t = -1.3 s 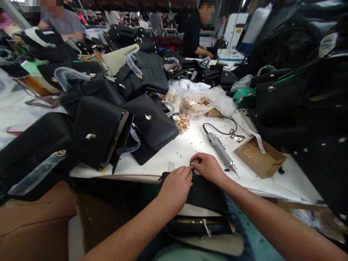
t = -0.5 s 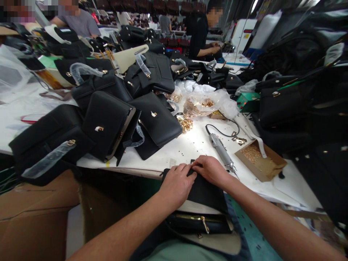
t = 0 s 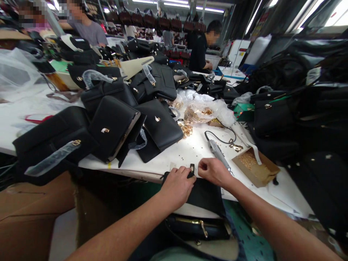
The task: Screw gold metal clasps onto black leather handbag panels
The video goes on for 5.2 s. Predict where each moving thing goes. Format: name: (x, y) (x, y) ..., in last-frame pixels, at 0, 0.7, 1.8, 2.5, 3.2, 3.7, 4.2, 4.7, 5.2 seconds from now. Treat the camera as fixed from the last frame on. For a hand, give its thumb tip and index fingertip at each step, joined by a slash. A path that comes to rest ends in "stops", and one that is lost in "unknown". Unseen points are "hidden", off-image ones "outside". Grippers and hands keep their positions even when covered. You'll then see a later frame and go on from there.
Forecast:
gold clasp plate: hidden hidden hidden (232, 147) (192, 165) (194, 164) (193, 164) (192, 167) (192, 167)
left hand: (193, 185)/(195, 181) (194, 185)/(195, 173) (189, 179)/(196, 170) (193, 183)/(196, 172) stops
right hand: (201, 170)/(201, 172) (194, 162)/(192, 163) (218, 148)/(215, 149) (236, 149)/(236, 150) (195, 168)/(195, 171) (197, 161)/(194, 158) (196, 163)/(194, 160) (193, 163)/(191, 161) (193, 164)/(192, 162)

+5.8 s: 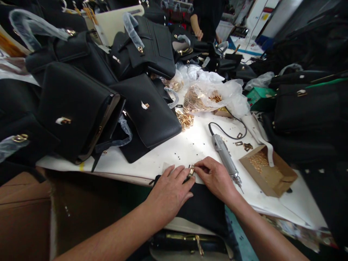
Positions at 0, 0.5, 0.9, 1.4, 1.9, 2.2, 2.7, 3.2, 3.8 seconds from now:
silver electric screwdriver: (225, 157) (225, 157) (225, 157) (225, 157) (225, 157) (225, 157) (225, 157) (273, 131) (261, 118)
right hand: (195, 168)/(194, 169) (195, 166)/(195, 168) (195, 165)/(194, 168) (195, 165)/(194, 168) (195, 165)/(193, 169) (195, 165)/(193, 168) (225, 161)/(230, 150) (277, 143)/(262, 136) (249, 110)/(246, 115)

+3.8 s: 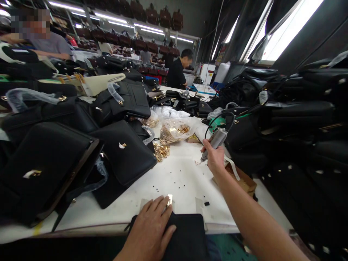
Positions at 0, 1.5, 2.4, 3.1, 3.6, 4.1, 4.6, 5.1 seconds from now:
silver electric screwdriver: (214, 144) (219, 147) (218, 147) (194, 181) (192, 182) (196, 178) (187, 174) (176, 173)
right hand: (205, 139)/(206, 142) (211, 141)/(212, 146) (209, 142)/(210, 145) (183, 177)/(184, 182) (181, 176)/(184, 179) (184, 173)/(186, 176) (171, 174)/(174, 176) (162, 180)/(164, 183)

